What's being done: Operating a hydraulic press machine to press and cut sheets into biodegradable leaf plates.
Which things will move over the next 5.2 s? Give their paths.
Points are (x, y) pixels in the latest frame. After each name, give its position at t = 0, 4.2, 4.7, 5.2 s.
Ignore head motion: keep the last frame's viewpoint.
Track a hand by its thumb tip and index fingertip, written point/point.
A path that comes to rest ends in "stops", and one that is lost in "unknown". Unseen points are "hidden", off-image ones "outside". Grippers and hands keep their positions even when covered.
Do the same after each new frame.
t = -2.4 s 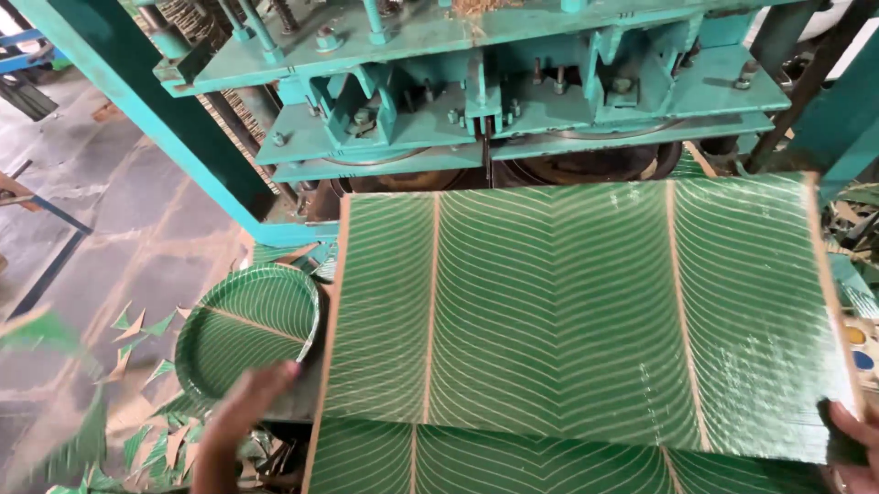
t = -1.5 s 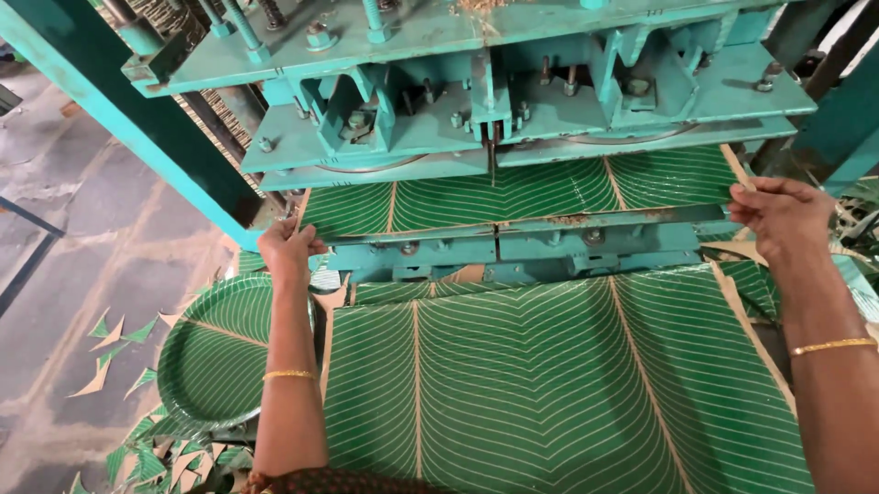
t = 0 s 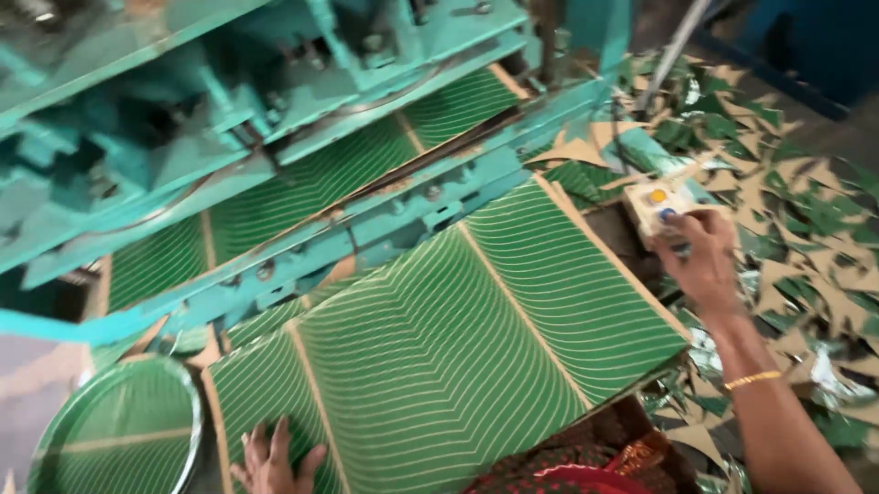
green leaf-print sheet: (433, 350) (409, 215) outside outside
left hand: (325, 452)/(281, 420) outside/(170, 489) unknown

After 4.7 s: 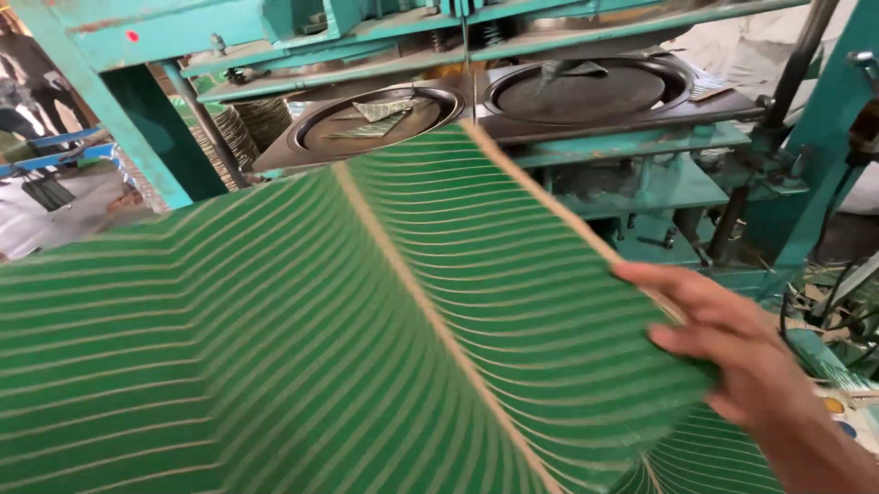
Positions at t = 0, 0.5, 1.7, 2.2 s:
green leaf-print sheet: (233, 357) (370, 154) (484, 104) (494, 111)
right hand: (660, 337)/(619, 277) (732, 115)/(706, 102) (760, 90)/(763, 92) (768, 189)/(827, 141)

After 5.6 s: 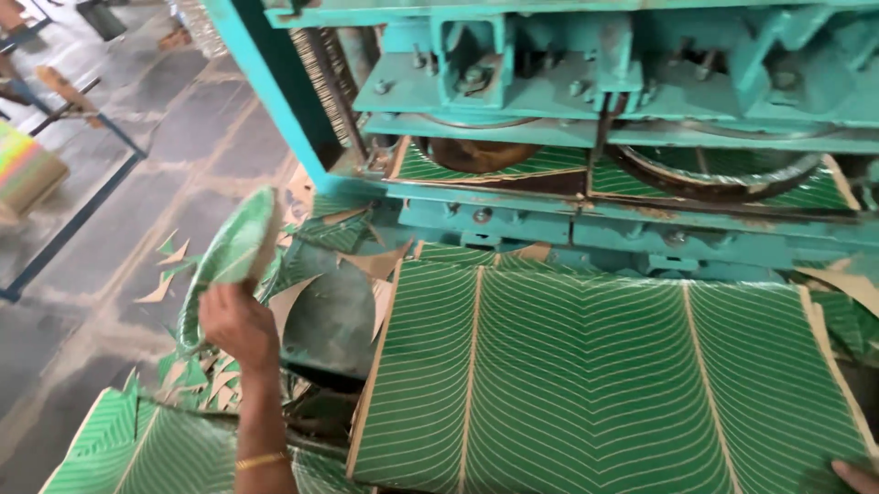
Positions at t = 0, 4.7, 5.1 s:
green leaf-print sheet: (597, 384) (627, 347) (616, 307)
left hand: (244, 287)/(245, 292) (381, 401)/(374, 373) (363, 367)/(362, 340)

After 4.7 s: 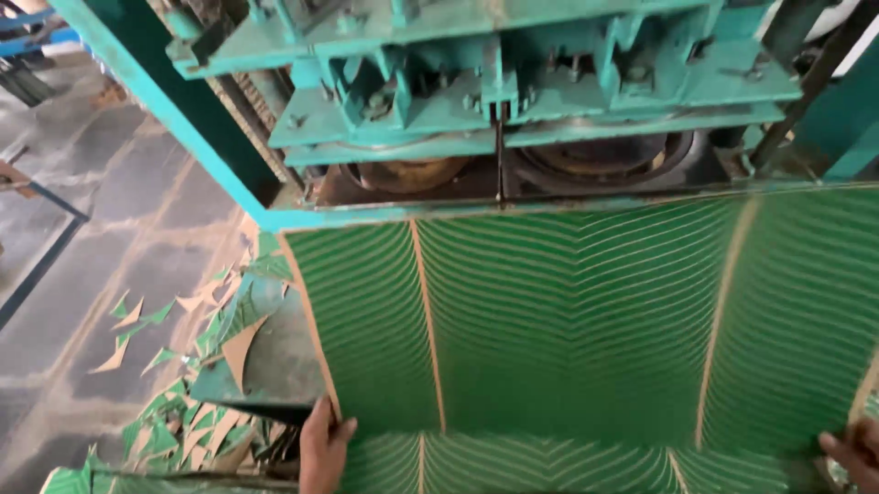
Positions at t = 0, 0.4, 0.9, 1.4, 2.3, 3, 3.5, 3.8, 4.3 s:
green leaf-print sheet: (577, 329) (554, 291) (549, 231) (545, 226) (526, 170) (523, 157) (540, 132) stops
left hand: (351, 421)/(340, 395) (323, 389)/(320, 362) (300, 300)/(292, 292) (307, 304)/(304, 292) (328, 209)/(324, 196) (331, 197)/(324, 188) (378, 254)/(353, 228) (407, 341)/(386, 306) (414, 340)/(390, 308)
right hand: (824, 425)/(848, 430) (836, 394)/(840, 384) (847, 271)/(850, 261) (846, 274)/(847, 259) (764, 183)/(768, 178) (741, 168)/(743, 169) (783, 243)/(813, 227) (822, 313)/(857, 299) (815, 330)/(861, 326)

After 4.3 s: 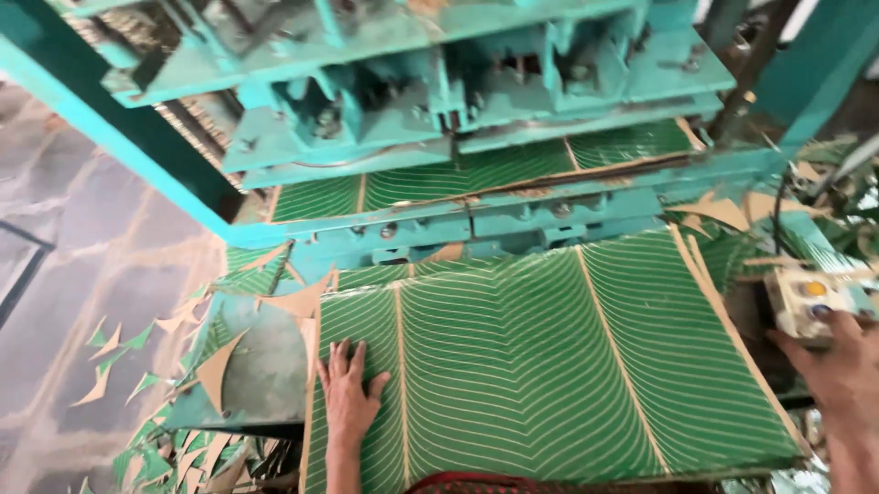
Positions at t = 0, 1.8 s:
green leaf-print sheet: (515, 364) (544, 366)
left hand: (385, 374)/(358, 343) (331, 395)/(314, 394)

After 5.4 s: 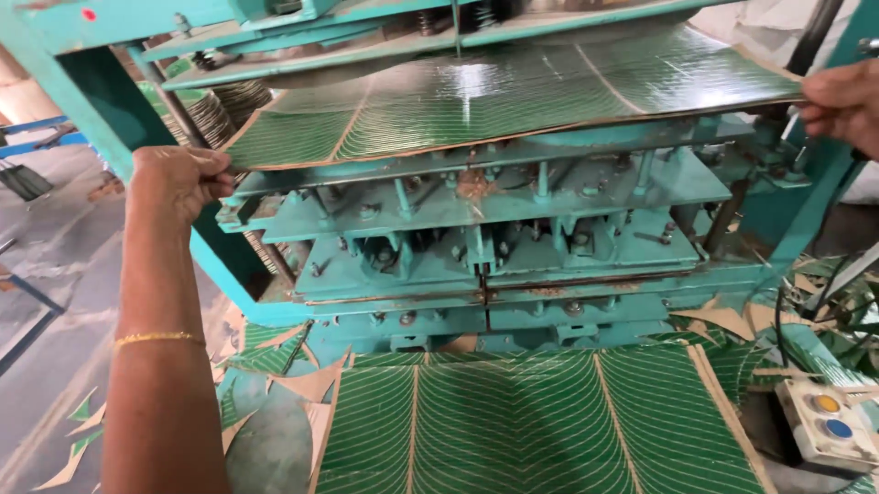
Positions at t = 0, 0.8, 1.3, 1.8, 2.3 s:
green leaf-print sheet: (481, 99) (466, 109) (462, 118) stops
left hand: (222, 158)/(222, 159) (223, 163)/(224, 165) (325, 290)/(277, 273) (437, 440)/(402, 411) (435, 442)/(400, 412)
right hand: (812, 84)/(802, 92) (755, 97)/(764, 106) (739, 276)/(796, 217) (786, 439)/(813, 421) (777, 446)/(801, 420)

